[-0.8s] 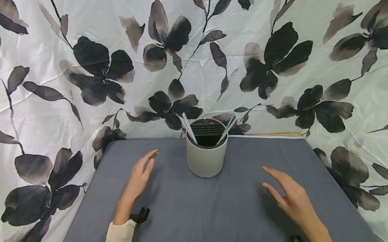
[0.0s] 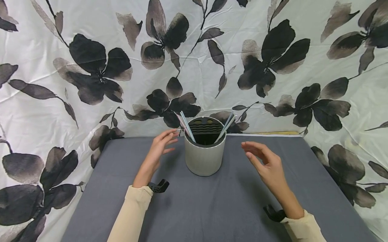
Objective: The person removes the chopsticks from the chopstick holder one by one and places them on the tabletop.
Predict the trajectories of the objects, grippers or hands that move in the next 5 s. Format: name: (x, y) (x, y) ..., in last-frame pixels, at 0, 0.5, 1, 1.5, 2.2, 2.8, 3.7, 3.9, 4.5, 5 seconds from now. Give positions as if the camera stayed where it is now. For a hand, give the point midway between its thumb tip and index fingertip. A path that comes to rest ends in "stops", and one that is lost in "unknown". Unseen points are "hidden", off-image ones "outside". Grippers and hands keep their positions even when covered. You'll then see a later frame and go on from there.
pink chopstick: hidden hidden hidden (225, 129) (225, 127) (230, 123) (258, 112) (255, 121) (251, 152) (249, 171)
left hand: (179, 132) (187, 129) (190, 129) stops
right hand: (251, 150) (244, 132) (237, 124) (233, 122) (233, 118) (244, 107) (276, 93) (271, 100) (255, 128) (248, 147)

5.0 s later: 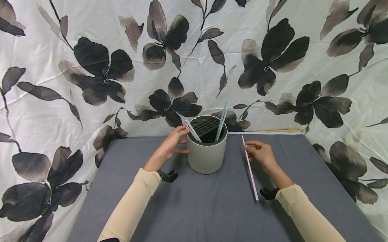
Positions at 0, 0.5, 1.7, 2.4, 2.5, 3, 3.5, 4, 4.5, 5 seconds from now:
pink chopstick: (250, 168) (251, 174) stops
pale green chopstick: (222, 122) (222, 122) (222, 122) (222, 122) (222, 122) (223, 121) (225, 117) (233, 113) (249, 102) (257, 112)
right hand: (249, 145) (250, 154) (248, 138) (232, 124) (230, 124) (227, 124) (230, 118) (238, 109) (252, 99) (261, 105)

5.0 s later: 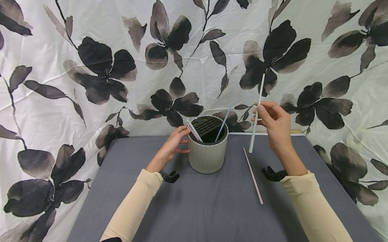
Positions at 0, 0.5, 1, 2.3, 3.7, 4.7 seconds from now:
pale green chopstick: (257, 113) (257, 144) (261, 162) (271, 175) hidden hidden
right hand: (262, 106) (259, 135) (263, 151) (272, 164) (238, 130) (228, 123)

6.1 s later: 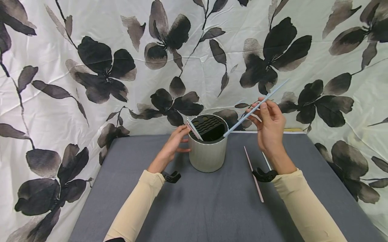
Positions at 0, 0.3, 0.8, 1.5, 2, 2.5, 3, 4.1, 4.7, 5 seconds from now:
light blue chopstick: (256, 108) (254, 119) (269, 143) (284, 170) (290, 175) stops
right hand: (265, 102) (262, 109) (275, 132) (285, 157) (290, 162) (290, 163) (289, 161) (238, 137) (208, 137) (202, 139)

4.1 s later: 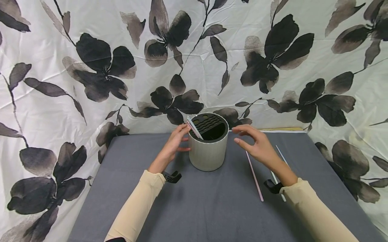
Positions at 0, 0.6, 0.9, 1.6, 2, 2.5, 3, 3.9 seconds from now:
light blue chopstick: (195, 128) (195, 128) (195, 128) (194, 127) (194, 128) (201, 126) (211, 121) (251, 104)
right hand: (238, 135) (209, 136) (203, 138) (203, 137) (200, 136) (203, 134) (212, 123) (255, 93)

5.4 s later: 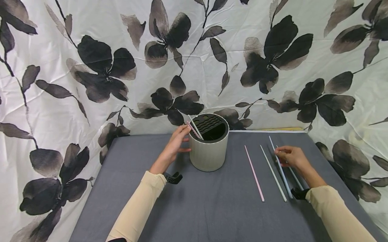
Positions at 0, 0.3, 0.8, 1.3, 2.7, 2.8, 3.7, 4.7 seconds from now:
right hand: (280, 152) (281, 156) (281, 158) (280, 161) (268, 145) (264, 142) (223, 131) (203, 134)

